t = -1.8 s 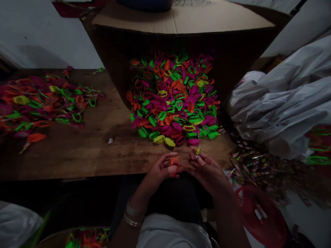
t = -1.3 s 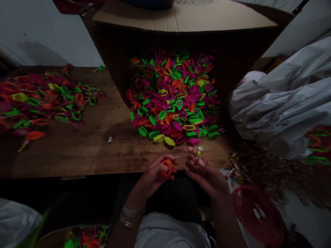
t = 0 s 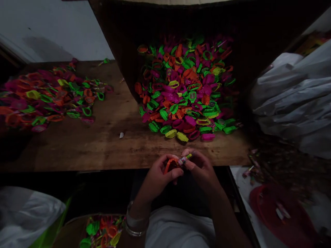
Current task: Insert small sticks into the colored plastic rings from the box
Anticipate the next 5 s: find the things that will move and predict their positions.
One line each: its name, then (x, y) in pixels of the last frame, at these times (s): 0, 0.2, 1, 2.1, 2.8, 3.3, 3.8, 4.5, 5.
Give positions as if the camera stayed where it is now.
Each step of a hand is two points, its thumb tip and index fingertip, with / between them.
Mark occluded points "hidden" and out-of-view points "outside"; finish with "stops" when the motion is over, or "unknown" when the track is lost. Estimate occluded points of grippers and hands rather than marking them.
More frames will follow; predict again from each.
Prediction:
orange plastic ring: (172, 165) (174, 163) (183, 167) hidden hidden hidden hidden hidden hidden
small wrapped stick: (185, 158) (188, 158) (194, 157) hidden hidden hidden hidden hidden hidden
green plastic ring: (165, 130) (165, 130) (165, 130) (168, 137) (176, 159) (184, 160) (182, 157) (101, 123) (101, 123)
small wrapped stick: hidden hidden hidden hidden (189, 153) (200, 150) (195, 154) hidden hidden
yellow plastic ring: (171, 134) (171, 134) (171, 134) (171, 134) (171, 134) (171, 134) (171, 134) (175, 133) (175, 143)
left hand: (184, 171)/(178, 163) (185, 168)/(179, 161) (182, 167)/(178, 156) (172, 138)/(169, 139) (177, 148)/(181, 150) (193, 161)/(190, 154) (194, 159)/(189, 156) (176, 137)/(175, 134) (177, 137)/(177, 142)
right hand: (185, 161)/(183, 159) (187, 159)/(185, 156) (194, 160)/(193, 155) (235, 126)/(234, 127) (189, 152)/(189, 149) (199, 149)/(198, 147) (197, 154)/(199, 151) (236, 126)/(233, 126) (238, 122)/(238, 123)

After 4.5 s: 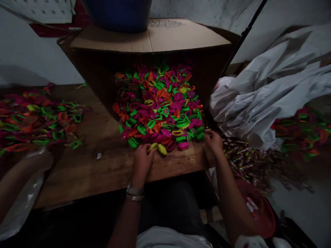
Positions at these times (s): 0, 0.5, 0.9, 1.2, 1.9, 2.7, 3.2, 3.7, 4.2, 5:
yellow plastic ring: (153, 147) (151, 156) (151, 167) (153, 173) (160, 177) (29, 151) stops
small wrapped stick: hidden (207, 132) (171, 160) (173, 166) (170, 171) (43, 145) stops
green plastic ring: hidden hidden hidden hidden hidden (137, 140) (143, 148) (156, 161) (158, 171) (157, 166)
small wrapped stick: hidden hidden hidden hidden hidden hidden hidden (173, 156) (182, 157) (174, 164)
left hand: (153, 150)/(153, 148) (152, 151)/(154, 156) (158, 168)/(155, 158) (167, 181)/(161, 170) (170, 176)/(168, 176) (135, 145)/(132, 149) (145, 155)/(139, 152) (164, 171)/(161, 151) (166, 172)/(167, 163) (167, 165)/(165, 164)
right hand: (203, 133)/(202, 133) (204, 130)/(204, 131) (168, 164)/(166, 159) (170, 169)/(167, 166) (174, 169)/(167, 177) (205, 136)/(203, 133) (201, 122)/(202, 122) (166, 157)/(169, 154) (176, 160)/(177, 155) (172, 165)/(170, 163)

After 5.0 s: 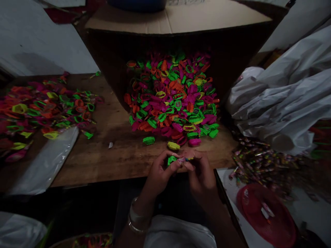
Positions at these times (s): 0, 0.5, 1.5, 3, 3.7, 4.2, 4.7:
green plastic ring: (172, 161) (97, 129) (47, 143) stops
small wrapped stick: (185, 159) (153, 157) (52, 152) stops
green plastic ring: (148, 141) (148, 141) (156, 147) (147, 150) (63, 108) stops
pink plastic ring: hidden hidden hidden hidden (168, 126) (150, 151) (139, 160)
left hand: (181, 160)/(178, 159) (105, 139)/(123, 134) (163, 152)/(159, 139) (146, 136)/(152, 141) (169, 131)/(168, 132) (155, 152)/(155, 144) (158, 159)/(154, 149)
right hand: (186, 161)/(185, 159) (199, 151)/(201, 138) (212, 123)/(214, 121) (188, 153)/(190, 136) (212, 141)/(209, 137) unknown

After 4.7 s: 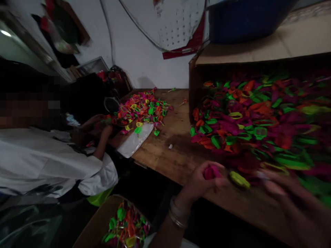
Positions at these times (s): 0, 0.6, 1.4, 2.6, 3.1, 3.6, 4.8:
pink plastic ring: (211, 173) (218, 186) (225, 191) (215, 183) (196, 165) (159, 123) (159, 123)
small wrapped stick: (265, 175) (255, 192) (261, 194) (237, 185) (211, 155) hidden hidden
pink plastic ring: hidden hidden hidden hidden hidden (209, 148) (230, 166)
left hand: (228, 183)/(219, 170) (241, 195)/(233, 188) (245, 206)/(240, 186) (235, 184)/(228, 187) (208, 167)/(208, 164) (216, 152)/(214, 149) (227, 164)/(228, 154)
right hand: (264, 183)/(258, 173) (258, 196)/(256, 191) (260, 197)/(261, 193) (252, 193)/(238, 187) (250, 203)/(248, 177) outside outside

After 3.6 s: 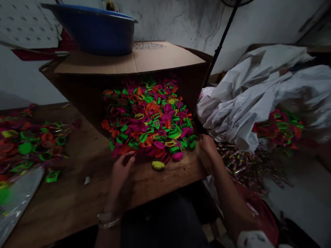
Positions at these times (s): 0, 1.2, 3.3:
pink plastic ring: (127, 158) (145, 164) (45, 156)
left hand: (135, 157)/(135, 153) (142, 164)/(144, 152) (41, 180)/(83, 160)
right hand: (198, 140)/(198, 138) (197, 142)/(198, 143) (188, 163)/(183, 155)

